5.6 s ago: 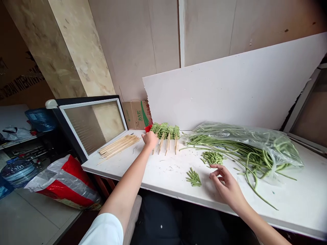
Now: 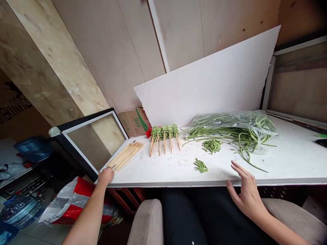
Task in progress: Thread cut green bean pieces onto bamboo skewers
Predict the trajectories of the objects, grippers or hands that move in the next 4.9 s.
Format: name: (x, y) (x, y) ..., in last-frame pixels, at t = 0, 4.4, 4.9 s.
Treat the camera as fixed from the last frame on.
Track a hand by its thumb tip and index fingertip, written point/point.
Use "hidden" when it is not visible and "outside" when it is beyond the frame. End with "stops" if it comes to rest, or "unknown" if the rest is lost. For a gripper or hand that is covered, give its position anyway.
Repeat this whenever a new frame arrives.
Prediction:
right hand: (229, 180)/(232, 164) outside (202, 102)/(210, 110)

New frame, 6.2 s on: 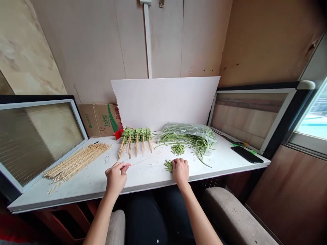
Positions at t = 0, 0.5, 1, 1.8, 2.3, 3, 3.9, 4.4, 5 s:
bamboo skewer: (141, 161) (147, 160) (146, 162) (146, 163) (147, 164) (148, 163) (153, 163) stops
left hand: (126, 166)/(130, 166) (128, 164)/(132, 165) (128, 165)/(132, 166) (128, 166)/(132, 167) (128, 167)/(132, 168) (129, 167)/(133, 169) (135, 168)/(140, 170) (132, 169)/(139, 169) (132, 174)/(140, 173)
right hand: (173, 160)/(173, 163) (170, 156)/(169, 154) (171, 155)/(167, 153) (170, 156)/(167, 154) (170, 156)/(167, 156) (170, 157)/(168, 159) (173, 154)/(172, 154) (171, 155)/(169, 155) (171, 155)/(169, 155)

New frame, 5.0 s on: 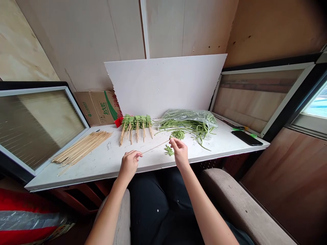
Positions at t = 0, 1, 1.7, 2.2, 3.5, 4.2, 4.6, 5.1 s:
cut green bean piece: (170, 140) (154, 151) (150, 149) (151, 152) stops
cut green bean piece: hidden hidden hidden (172, 151) (173, 143) stops
left hand: (134, 158)/(142, 157) (142, 157)/(147, 160) stops
right hand: (171, 140)/(169, 140) (155, 151)/(154, 154) (168, 147)/(168, 145) (175, 152)/(171, 151) (175, 143)/(172, 143) stops

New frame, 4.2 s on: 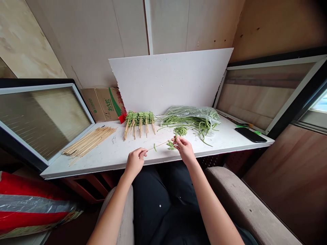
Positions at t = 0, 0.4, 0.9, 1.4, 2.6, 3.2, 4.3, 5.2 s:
cut green bean piece: (175, 138) (175, 138) (175, 138) (175, 138) (175, 138) (173, 138) (173, 139) (167, 141)
right hand: (176, 138)/(174, 138) (176, 138)/(174, 138) (176, 138)/(174, 138) (176, 138)/(174, 139) (176, 138)/(174, 138) (175, 139)/(172, 140) (174, 139)/(172, 139) (167, 140)/(167, 144)

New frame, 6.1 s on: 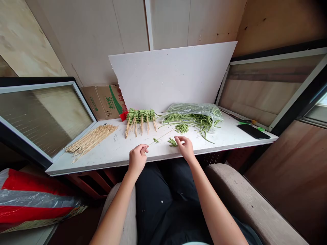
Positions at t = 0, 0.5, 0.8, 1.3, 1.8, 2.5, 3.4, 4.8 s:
cut green bean piece: hidden (177, 143) (180, 136) (180, 136) (179, 137) (180, 136) (177, 137) (175, 138)
right hand: (176, 138)/(174, 138) (176, 143)/(175, 144) (181, 136)/(180, 135) (181, 136)/(180, 135) (181, 136)/(180, 135) (180, 137)/(179, 137) (177, 137)/(176, 137) (176, 137)/(176, 139)

